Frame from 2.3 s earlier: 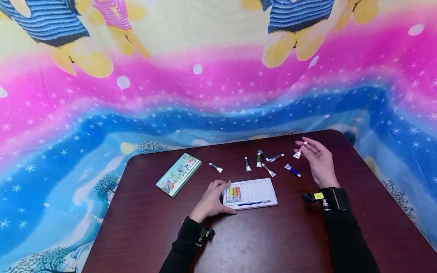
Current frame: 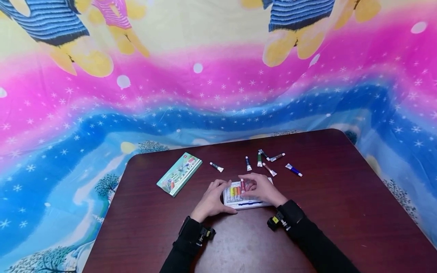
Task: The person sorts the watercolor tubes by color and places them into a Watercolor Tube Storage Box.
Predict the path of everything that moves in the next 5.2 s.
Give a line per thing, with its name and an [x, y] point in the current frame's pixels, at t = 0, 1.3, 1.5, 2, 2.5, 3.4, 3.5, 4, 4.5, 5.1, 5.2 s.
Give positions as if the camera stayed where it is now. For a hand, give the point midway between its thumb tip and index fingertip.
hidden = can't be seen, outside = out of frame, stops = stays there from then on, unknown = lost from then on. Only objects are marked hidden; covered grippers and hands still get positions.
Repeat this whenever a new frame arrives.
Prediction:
violet paint tube: [294, 170] [294, 170] [294, 170] [294, 170] [294, 170] [291, 167] [293, 168] [295, 163] [295, 149] stops
right hand: [241, 186] [243, 192] [243, 193] [244, 192] [244, 192] [289, 168] [294, 170] [296, 163] [296, 141] [290, 143] [287, 146]

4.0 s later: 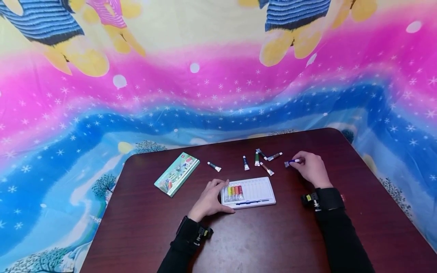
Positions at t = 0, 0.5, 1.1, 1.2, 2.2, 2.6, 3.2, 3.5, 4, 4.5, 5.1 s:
violet paint tube: [292, 162] [292, 149] [290, 148] [291, 151] [293, 148] [290, 150] [282, 152] [269, 159] [243, 184] [243, 188] [244, 191]
right hand: [293, 162] [293, 141] [287, 143] [284, 146] [290, 144] [286, 146] [278, 149] [264, 157] [240, 185] [240, 188] [244, 191]

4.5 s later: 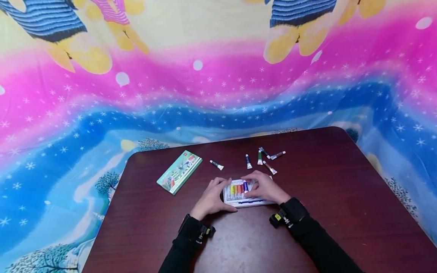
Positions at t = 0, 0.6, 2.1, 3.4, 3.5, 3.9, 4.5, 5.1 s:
right hand: [243, 187] [247, 190] [247, 193] [259, 180] [259, 171] [252, 155] [246, 164] [243, 161]

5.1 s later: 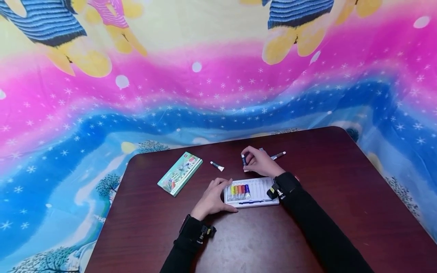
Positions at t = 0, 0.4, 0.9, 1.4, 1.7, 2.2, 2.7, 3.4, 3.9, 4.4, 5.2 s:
dark blue paint tube: [244, 162] [249, 159] [250, 161] [251, 186] stops
right hand: [243, 162] [249, 159] [250, 160] [250, 185] [249, 187] [250, 188] [251, 191] [254, 186] [265, 184] [269, 175] [268, 156]

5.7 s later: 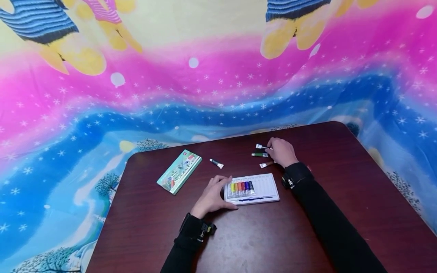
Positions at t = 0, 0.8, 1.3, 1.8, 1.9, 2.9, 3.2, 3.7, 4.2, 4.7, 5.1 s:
black paint tube: [264, 148] [270, 152] [281, 150] [288, 161] [288, 161] hidden hidden hidden hidden [287, 160] [287, 160]
reddish-brown paint tube: [267, 165] [268, 164] [268, 164] [268, 164] [268, 164] [270, 155] [270, 156] [275, 162] [274, 168] stops
right hand: [268, 149] [273, 147] [285, 142] [288, 154] [286, 154] [275, 154] [274, 154] [278, 159] [278, 161] [248, 155] [216, 160]

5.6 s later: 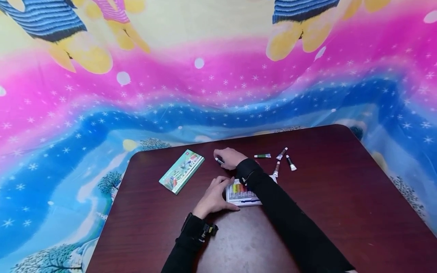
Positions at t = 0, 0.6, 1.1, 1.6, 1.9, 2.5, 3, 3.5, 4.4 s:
teal green paint tube: [220, 162] [228, 149] [233, 156] [236, 160] [252, 163] [257, 185] stops
right hand: [218, 162] [225, 152] [231, 159] [235, 161] [250, 165] [256, 185] [255, 187] [257, 188] [258, 190]

